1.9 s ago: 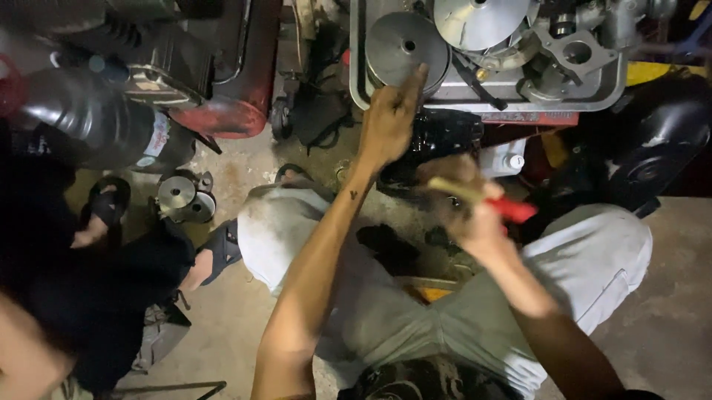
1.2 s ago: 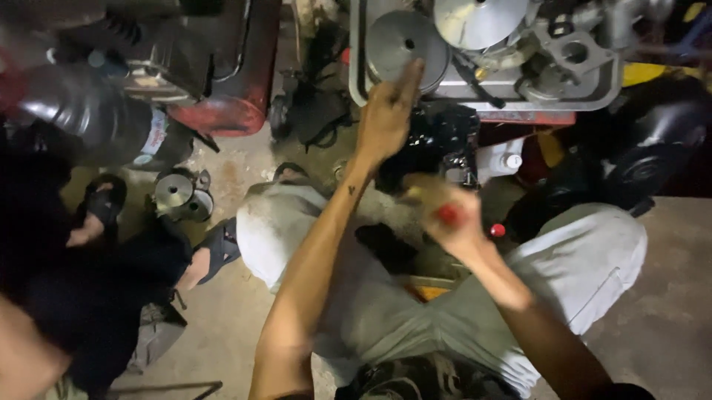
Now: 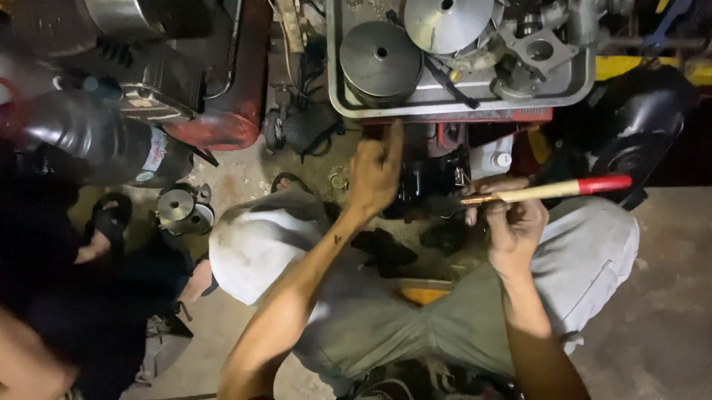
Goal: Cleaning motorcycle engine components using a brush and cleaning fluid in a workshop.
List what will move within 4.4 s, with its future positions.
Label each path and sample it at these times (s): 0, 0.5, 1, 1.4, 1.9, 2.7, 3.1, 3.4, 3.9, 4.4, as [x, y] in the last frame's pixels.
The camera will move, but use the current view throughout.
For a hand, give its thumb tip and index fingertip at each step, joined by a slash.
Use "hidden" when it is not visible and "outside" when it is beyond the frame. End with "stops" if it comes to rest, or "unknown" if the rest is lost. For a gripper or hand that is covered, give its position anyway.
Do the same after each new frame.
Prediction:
wooden brush with red-tipped handle: [523, 194] [487, 195] [498, 215] [479, 223] [481, 218] [492, 198] [480, 186] [472, 194] [467, 196] [474, 227]
glossy black engine housing: [421, 184] [406, 205] [405, 203] [405, 202] [403, 203] [399, 198] [393, 190] [394, 187] [396, 178] [406, 170]
left hand: [394, 128]/[394, 175] [381, 145]/[376, 190] [372, 159]/[375, 183] [375, 150]/[380, 186] [371, 149]/[368, 181] [364, 146]/[363, 169] [351, 153]/[350, 138] [356, 150]/[357, 138] [350, 150]/[351, 126] [371, 107]/[373, 143]
right hand: [500, 201]/[486, 194] [454, 205]/[447, 180] [459, 199]/[460, 194] [433, 199]/[432, 206] [444, 214]/[459, 208] [459, 184]/[453, 190] [455, 188]/[453, 190] [443, 190]/[445, 188] [443, 198]/[443, 195] [442, 211]/[442, 208]

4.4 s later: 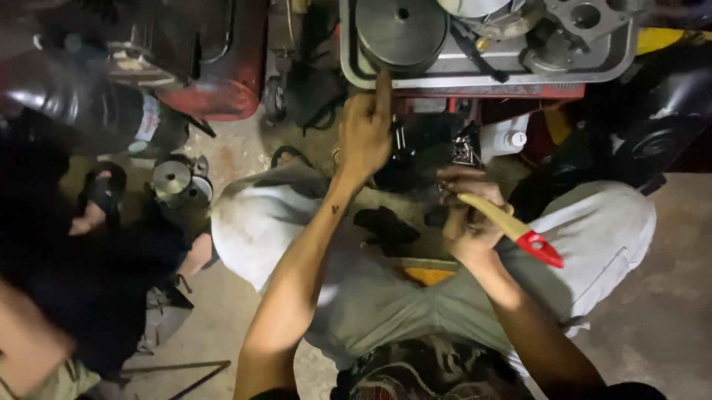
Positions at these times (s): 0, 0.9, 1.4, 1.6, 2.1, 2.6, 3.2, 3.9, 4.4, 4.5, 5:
wooden brush with red-tipped handle: [489, 211] [463, 183] [407, 211] [419, 216] [399, 214] [404, 221] [445, 214] [468, 212] [489, 199] [487, 191] [470, 193]
glossy black engine housing: [418, 150] [420, 133] [420, 132] [422, 132] [424, 134] [425, 135] [418, 136] [412, 136] stops
left hand: [385, 81]/[384, 121] [392, 67]/[385, 115] [388, 67]/[389, 107] [390, 67]/[387, 114] [394, 67]/[390, 118] [401, 67]/[386, 122] [384, 64]/[378, 112] [376, 67]/[373, 110] [382, 68]/[376, 121] [382, 72]/[376, 114] [376, 72]/[365, 118]
right hand: [455, 194]/[457, 190] [446, 188]/[438, 167] [396, 220]/[393, 191] [402, 214]/[398, 189] [381, 201]/[380, 185] [392, 207]/[382, 205] [431, 204]/[425, 189] [451, 206]/[445, 190] [454, 180]/[465, 176] [462, 186]/[464, 171] [445, 191]/[444, 180]

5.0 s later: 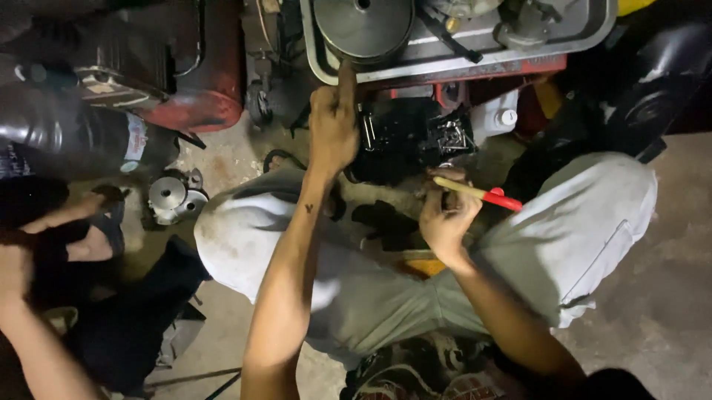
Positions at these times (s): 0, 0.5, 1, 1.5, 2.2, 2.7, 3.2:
wooden brush with red-tipped handle: [459, 188] [460, 187] [485, 178] [495, 109] [496, 129] [418, 205] [369, 213]
glossy black engine housing: [395, 139] [400, 143] [406, 144] [407, 148] [407, 146] [407, 133] [407, 131]
left hand: [349, 73]/[346, 120] [354, 75]/[355, 121] [364, 70]/[361, 125] [386, 70]/[386, 122] [385, 71]/[392, 112] [388, 67]/[384, 125] [382, 62]/[390, 111]
right hand: [434, 187]/[432, 177] [439, 189]/[436, 181] [452, 179]/[455, 170] [443, 125]/[447, 113] [442, 139]/[448, 125] [410, 198]/[385, 177] [377, 204]/[364, 186]

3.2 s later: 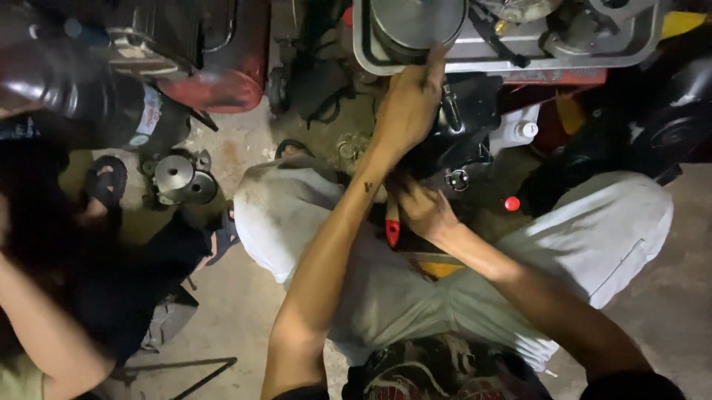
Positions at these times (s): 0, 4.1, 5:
wooden brush with red-tipped handle: [393, 207] [412, 213] [433, 214]
left hand: [439, 53]/[432, 105] [419, 59]/[407, 105] [416, 52]/[407, 99]
right hand: [401, 199]/[391, 180] [409, 222]/[402, 211] [431, 211]/[427, 188]

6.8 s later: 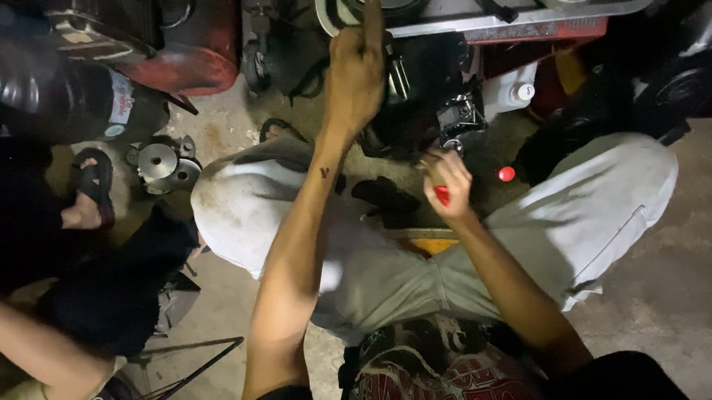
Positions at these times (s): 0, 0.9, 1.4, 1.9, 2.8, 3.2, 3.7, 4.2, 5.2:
wooden brush with red-tipped handle: [436, 181] [401, 194] [368, 173] [368, 180] [358, 177] [438, 199] [506, 109] [510, 114] [506, 74]
glossy black engine housing: [414, 98] [420, 99] [425, 100] [419, 92] [429, 104] [421, 106] [414, 118] [412, 121] [405, 125]
left hand: [371, 28]/[377, 47] [379, 21]/[375, 76] [391, 20]/[385, 82] [385, 28]/[386, 61] [398, 23]/[380, 84] [392, 22]/[377, 88] [395, 30]/[386, 92] [394, 41]/[393, 98] [376, 42]/[365, 97]
right hand: [422, 180]/[424, 161] [403, 192]/[399, 180] [370, 178]/[363, 159] [370, 185]/[360, 166] [362, 176]/[351, 161] [431, 203]/[420, 192] [470, 99]/[478, 84] [483, 96]/[472, 92] [480, 89]/[481, 65]

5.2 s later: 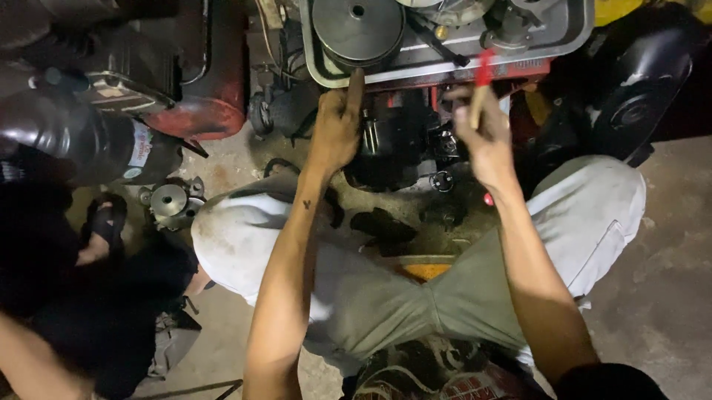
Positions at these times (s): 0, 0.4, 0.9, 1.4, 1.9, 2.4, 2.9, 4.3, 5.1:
wooden brush with red-tipped handle: [477, 102] [449, 146] [456, 175] [467, 185] [434, 188] [462, 174] [402, 172] [405, 164] [409, 166]
glossy black engine housing: [389, 149] [384, 162] [397, 175] [417, 152] [389, 152] [369, 156] [353, 155] [352, 157] [359, 161]
left hand: [359, 78]/[352, 126] [366, 94]/[351, 132] [403, 161]/[342, 144] [455, 159]/[401, 96] [434, 135]/[408, 77] [390, 149]/[393, 98] [371, 160]/[371, 106] [375, 146]/[379, 94] [386, 150]/[382, 91]
right hand: [456, 116]/[454, 95] [432, 154]/[436, 148] [438, 171]/[448, 187] [442, 177]/[445, 190] [406, 194]/[416, 196] [455, 178]/[436, 165] [378, 174]/[374, 166] [393, 157]/[389, 146] [391, 156]/[388, 144]

